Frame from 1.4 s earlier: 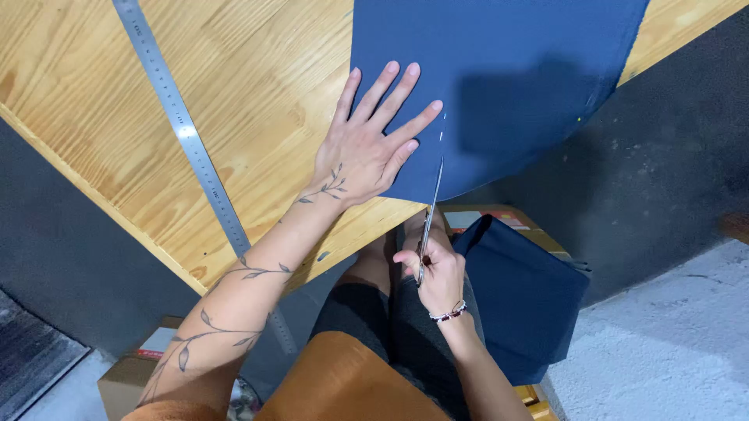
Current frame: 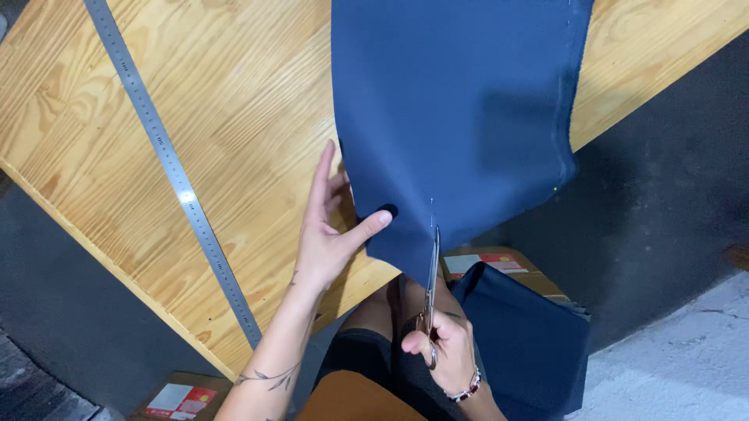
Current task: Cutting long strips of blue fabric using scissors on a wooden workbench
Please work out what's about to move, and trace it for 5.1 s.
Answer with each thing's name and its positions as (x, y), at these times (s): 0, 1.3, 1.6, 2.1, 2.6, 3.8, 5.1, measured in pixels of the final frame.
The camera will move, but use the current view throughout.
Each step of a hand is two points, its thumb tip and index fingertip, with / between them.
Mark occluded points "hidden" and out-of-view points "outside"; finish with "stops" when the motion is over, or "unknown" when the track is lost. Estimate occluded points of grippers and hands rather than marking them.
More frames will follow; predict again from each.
metal scissors: (432, 295) (418, 283) (417, 289) (419, 282) (418, 283) (413, 270) (400, 252)
long blue fabric sheet: (451, 117) (438, 141) (435, 146) (431, 156) (427, 158) (419, 161) (413, 167)
left hand: (385, 216)/(329, 145) (383, 245)/(376, 226) (381, 252)/(374, 234) (383, 276)/(379, 256) (382, 285)/(378, 267) (374, 300)/(371, 285) (368, 304)/(365, 286)
right hand: (406, 339)/(421, 348) (394, 315)/(402, 319) (392, 321)/(399, 331) (399, 319)/(401, 324) (403, 332)/(409, 327) (410, 318)/(420, 313) (372, 287)/(396, 305)

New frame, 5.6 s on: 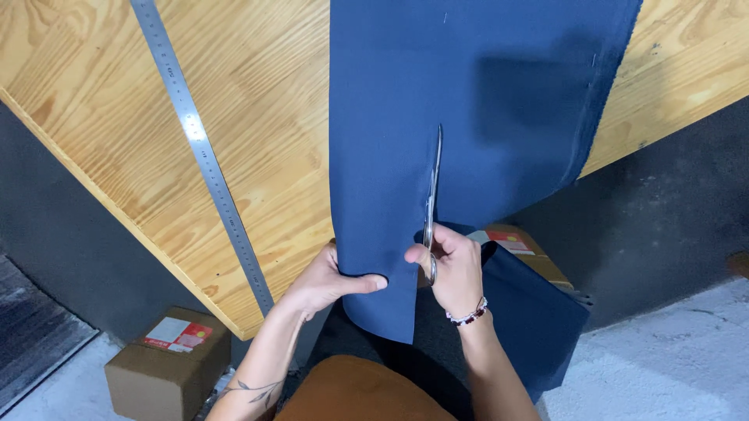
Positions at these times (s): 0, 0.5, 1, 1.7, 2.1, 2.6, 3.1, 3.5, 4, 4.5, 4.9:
metal scissors: (432, 202) (430, 204) (433, 175) (438, 160) (439, 149) (441, 116) (439, 117) (437, 113) (441, 72) (436, 80) (435, 78)
long blue fabric sheet: (456, 138) (458, 134) (460, 124) (463, 117) (464, 114) (465, 107) (469, 96) (467, 86) (469, 75) (467, 73) (466, 52)
left hand: (388, 285)/(385, 258) (387, 287)/(386, 260) (388, 285)/(386, 253) (385, 287)/(386, 252) (384, 292)/(388, 254) (380, 295)/(383, 256) (374, 279)/(376, 226) outside outside outside outside
right hand: (400, 248)/(427, 265) (396, 236)/(421, 263) (401, 211)/(426, 239) (406, 196)/(429, 227) (403, 185)/(426, 220) (410, 160)/(444, 190) (400, 157)/(433, 190) (396, 149)/(416, 190) (405, 108)/(416, 156) (396, 112)/(408, 155) (398, 112)/(411, 155)

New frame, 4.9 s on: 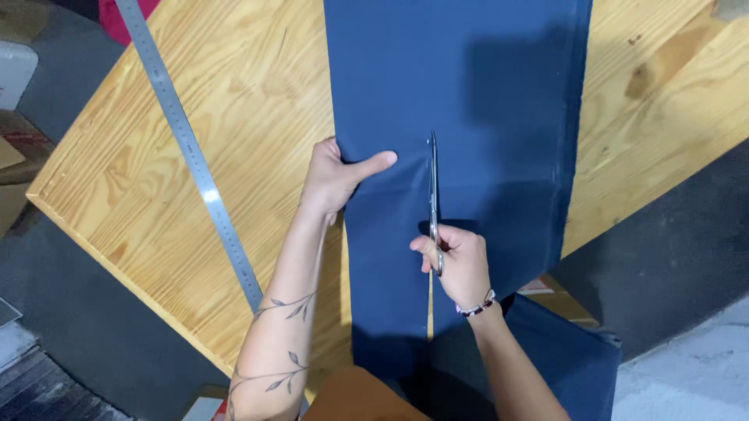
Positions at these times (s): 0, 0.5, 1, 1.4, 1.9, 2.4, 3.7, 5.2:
metal scissors: (433, 202) (435, 180) (436, 181) (433, 152) (433, 158) (430, 130) (426, 109) (422, 88)
long blue fabric sheet: (454, 175) (455, 153) (456, 142) (455, 137) (455, 128) (451, 124) (449, 115) (447, 105)
left hand: (397, 154)/(383, 141) (399, 156)/(385, 142) (396, 158)/(384, 145) (395, 161)/(383, 146) (392, 165)/(382, 150) (384, 183)/(375, 170) (386, 191)/(381, 173) (384, 199)/(375, 184)
right hand: (408, 233)/(423, 264) (409, 212)/(421, 242) (410, 214)/(420, 239) (407, 182)/(423, 214) (406, 189)/(417, 215) (406, 164)/(418, 194) (400, 146)/(421, 178) (392, 122)/(427, 154)

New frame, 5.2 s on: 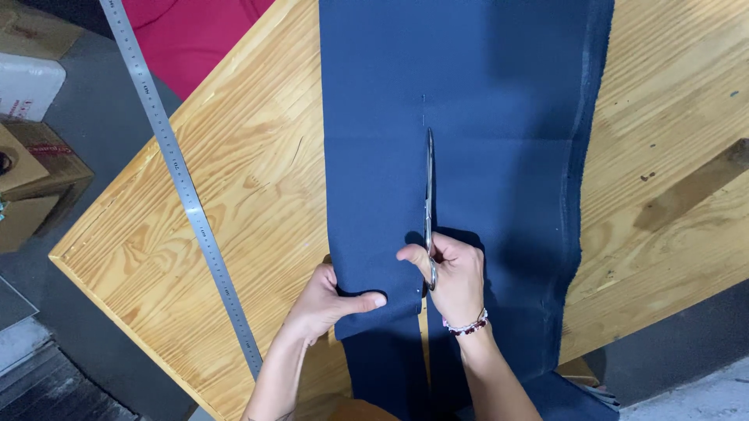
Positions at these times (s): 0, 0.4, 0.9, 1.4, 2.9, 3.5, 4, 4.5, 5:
metal scissors: (428, 207) (429, 193) (427, 184) (427, 182) (430, 127) (429, 98) (431, 103) (423, 71) (427, 76)
long blue fabric sheet: (454, 201) (455, 202) (454, 199) (455, 196) (458, 192) (457, 186) (460, 172) (452, 139) (456, 143)
left hand: (385, 302)/(378, 279) (383, 305)/(379, 279) (382, 306)/(378, 286) (381, 305)/(377, 291) (381, 307)/(378, 281) (380, 307)/(379, 276) (380, 310)/(380, 276) (377, 310)/(377, 269) (369, 135)/(360, 115)
right hand: (397, 241)/(430, 272) (400, 228)/(431, 259) (397, 223)/(421, 250) (397, 222)/(430, 249) (401, 167)/(450, 195) (405, 138)/(452, 167) (399, 143)/(449, 176) (394, 106)/(446, 143) (391, 106)/(418, 157)

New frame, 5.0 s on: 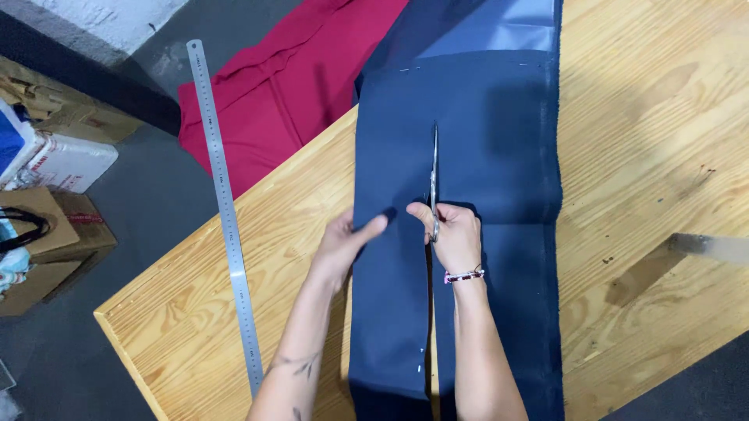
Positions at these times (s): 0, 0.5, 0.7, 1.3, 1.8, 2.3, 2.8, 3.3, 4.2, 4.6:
metal scissors: (434, 181) (431, 161) (431, 163) (444, 189) (597, 324) (599, 371) outside outside outside outside
long blue fabric sheet: (456, 228) (452, 227) (453, 228) (452, 229) (444, 253) (448, 310) (436, 315) (447, 370) (440, 386) (447, 396)
left hand: (392, 220)/(384, 205) (393, 217)/(381, 206) (391, 216)/(381, 207) (388, 215)/(378, 205) (370, 237)/(358, 221) (378, 369)/(364, 337) outside outside outside outside
right hand: (409, 200)/(428, 238) (410, 181)/(429, 217) (410, 181)/(429, 218) (420, 209)/(432, 248) (549, 320)/(565, 326) (560, 383)/(579, 391) outside outside outside outside

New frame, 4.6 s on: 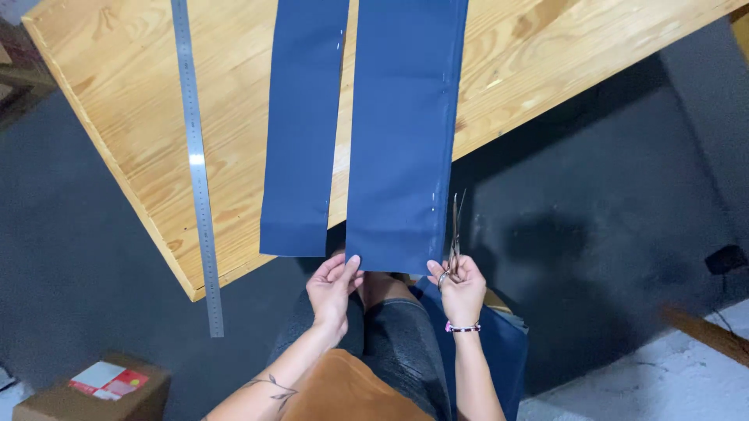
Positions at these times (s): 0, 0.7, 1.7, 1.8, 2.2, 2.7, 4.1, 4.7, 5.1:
metal scissors: (454, 240) (462, 245) (415, 296) (415, 296) (415, 294) (415, 299) (409, 269) (404, 272) (402, 267)
long blue fabric sheet: (370, 129) (370, 136) (369, 180) (369, 181) (368, 182) (368, 182) (364, 180) stops
left hand: (358, 259)/(349, 257) (392, 253)/(388, 260) (404, 262)/(396, 252) (405, 262)/(396, 249) (405, 262)/(391, 246) (404, 263)/(391, 248) (400, 267)/(391, 253) (393, 268)/(384, 254) (390, 268)/(382, 254)
right hand: (430, 262)/(443, 268) (434, 262)/(443, 271) (398, 335)/(400, 335) (398, 335)/(401, 337) (399, 333)/(404, 336) (393, 331)/(401, 341) (388, 304)/(398, 309) (380, 299)/(390, 315) (379, 294)/(388, 311)

